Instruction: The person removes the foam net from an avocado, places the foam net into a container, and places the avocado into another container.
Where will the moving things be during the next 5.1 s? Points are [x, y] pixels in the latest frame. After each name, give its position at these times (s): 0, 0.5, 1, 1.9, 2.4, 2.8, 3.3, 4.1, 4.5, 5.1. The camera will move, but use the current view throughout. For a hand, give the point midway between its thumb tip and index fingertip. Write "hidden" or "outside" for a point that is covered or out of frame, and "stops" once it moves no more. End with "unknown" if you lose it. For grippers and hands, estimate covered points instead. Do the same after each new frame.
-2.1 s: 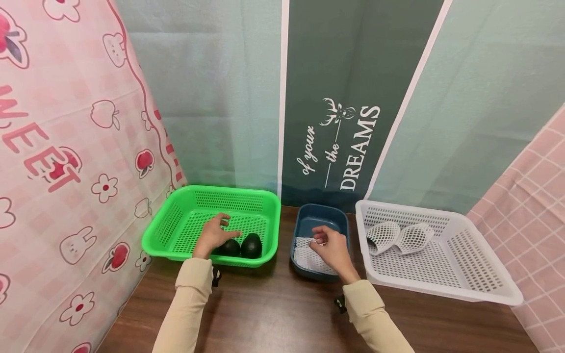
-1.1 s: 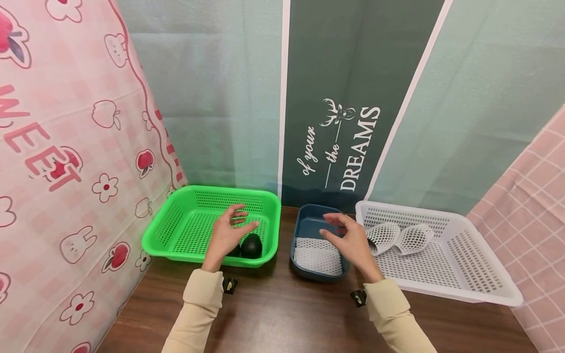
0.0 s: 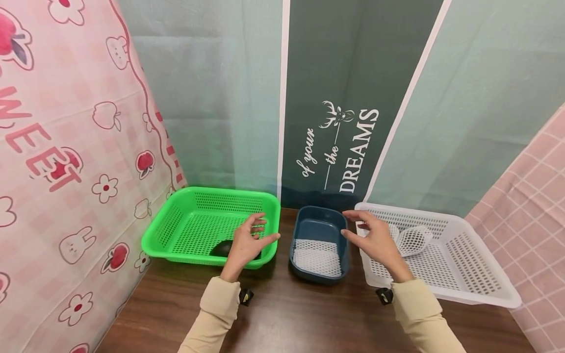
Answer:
left hand: [277, 226] [289, 229] [306, 240] [329, 251] [344, 258] [350, 261] [357, 265] [369, 271] [373, 273] [376, 273]
right hand: [350, 225] [366, 222] [382, 219] [403, 217] [412, 218] [417, 219] [417, 221] [422, 224] [426, 224] [429, 227]

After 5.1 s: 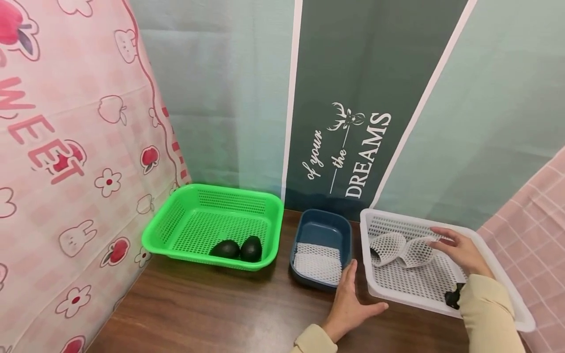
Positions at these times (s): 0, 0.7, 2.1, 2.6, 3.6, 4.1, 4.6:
dark avocado: [418, 251] [418, 251] [418, 256] [419, 259] [425, 252] [430, 248] [433, 242]
white foam net: [418, 251] [418, 251] [417, 256] [417, 259] [423, 252] [428, 248] [431, 241]
left hand: [379, 284] [383, 279] [391, 273] [391, 275] [390, 275] [387, 270] [381, 259]
right hand: [438, 239] [434, 243] [433, 251] [432, 258] [437, 250] [443, 246] [443, 242]

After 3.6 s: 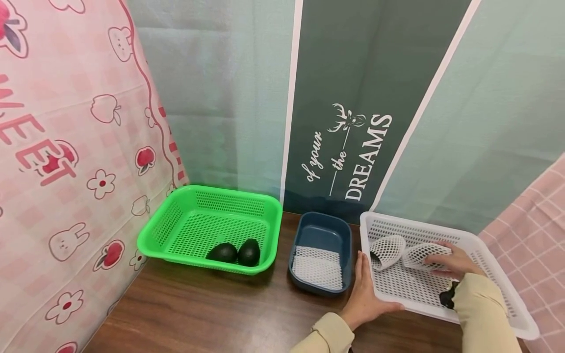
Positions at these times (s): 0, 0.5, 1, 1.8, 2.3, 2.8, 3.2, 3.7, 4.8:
dark avocado: [426, 257] [431, 253] [435, 246] [440, 238] [441, 238] [432, 243] [412, 250] [397, 255] [363, 289]
white foam net: [425, 257] [430, 252] [433, 245] [439, 237] [439, 237] [430, 242] [410, 249] [395, 254] [361, 288]
left hand: [391, 281] [388, 275] [382, 264] [368, 251] [358, 246] [352, 249] [348, 254] [343, 255] [335, 273]
right hand: [438, 254] [445, 251] [445, 246] [453, 238] [452, 240] [440, 242] [420, 249] [406, 256] [371, 290]

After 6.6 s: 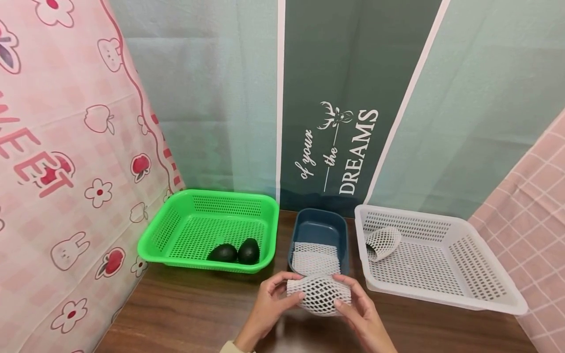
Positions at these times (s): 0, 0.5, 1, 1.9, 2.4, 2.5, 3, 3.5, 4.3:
dark avocado: [320, 295] [314, 308] [307, 314] [306, 314] [304, 314] [303, 314] [304, 315] [302, 315] [299, 313]
white foam net: [320, 295] [313, 308] [306, 314] [305, 314] [304, 314] [303, 314] [304, 315] [305, 315] [310, 314]
left hand: [309, 291] [303, 304] [299, 307] [298, 309] [284, 304] [280, 303] [285, 310] [290, 316] [294, 315]
right hand: [342, 293] [333, 308] [324, 312] [324, 314] [322, 316] [323, 316] [324, 317] [324, 317] [330, 316]

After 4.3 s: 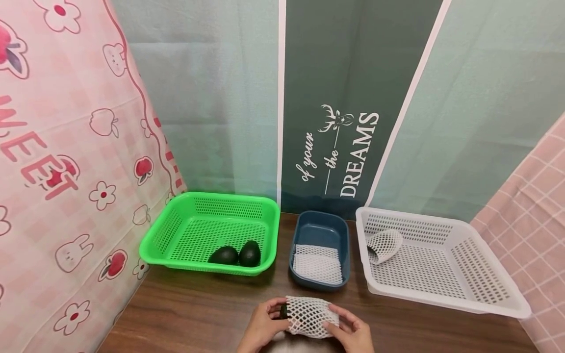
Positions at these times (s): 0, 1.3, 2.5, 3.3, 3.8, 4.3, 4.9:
dark avocado: [300, 316] [278, 305] [232, 260] [203, 229] [201, 232] [199, 240] [199, 244]
white foam net: [311, 317] [328, 317] [325, 272] [321, 252] [320, 250] [314, 248] [312, 254]
left hand: [295, 317] [286, 308] [240, 261] [211, 230] [209, 233] [207, 243] [208, 249]
right hand: [332, 319] [350, 322] [352, 277] [348, 255] [346, 249] [338, 248] [334, 251]

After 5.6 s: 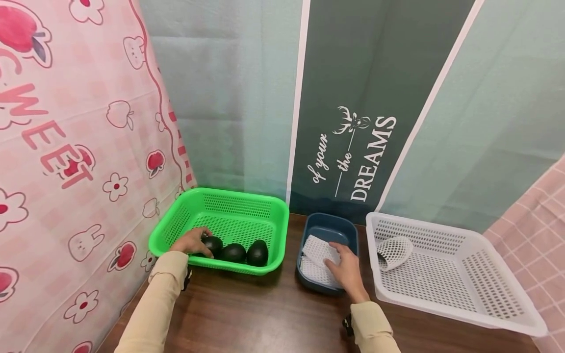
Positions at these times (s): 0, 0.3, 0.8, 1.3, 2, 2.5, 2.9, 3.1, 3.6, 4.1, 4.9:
left hand: [215, 250] [215, 250] [215, 250] [216, 245] [231, 219] [259, 224] [280, 233] [291, 240] [320, 258] [350, 276] [375, 284]
right hand: [334, 254] [329, 260] [328, 261] [332, 248] [352, 231] [375, 225] [393, 223] [402, 223] [413, 221] [420, 225] [415, 235]

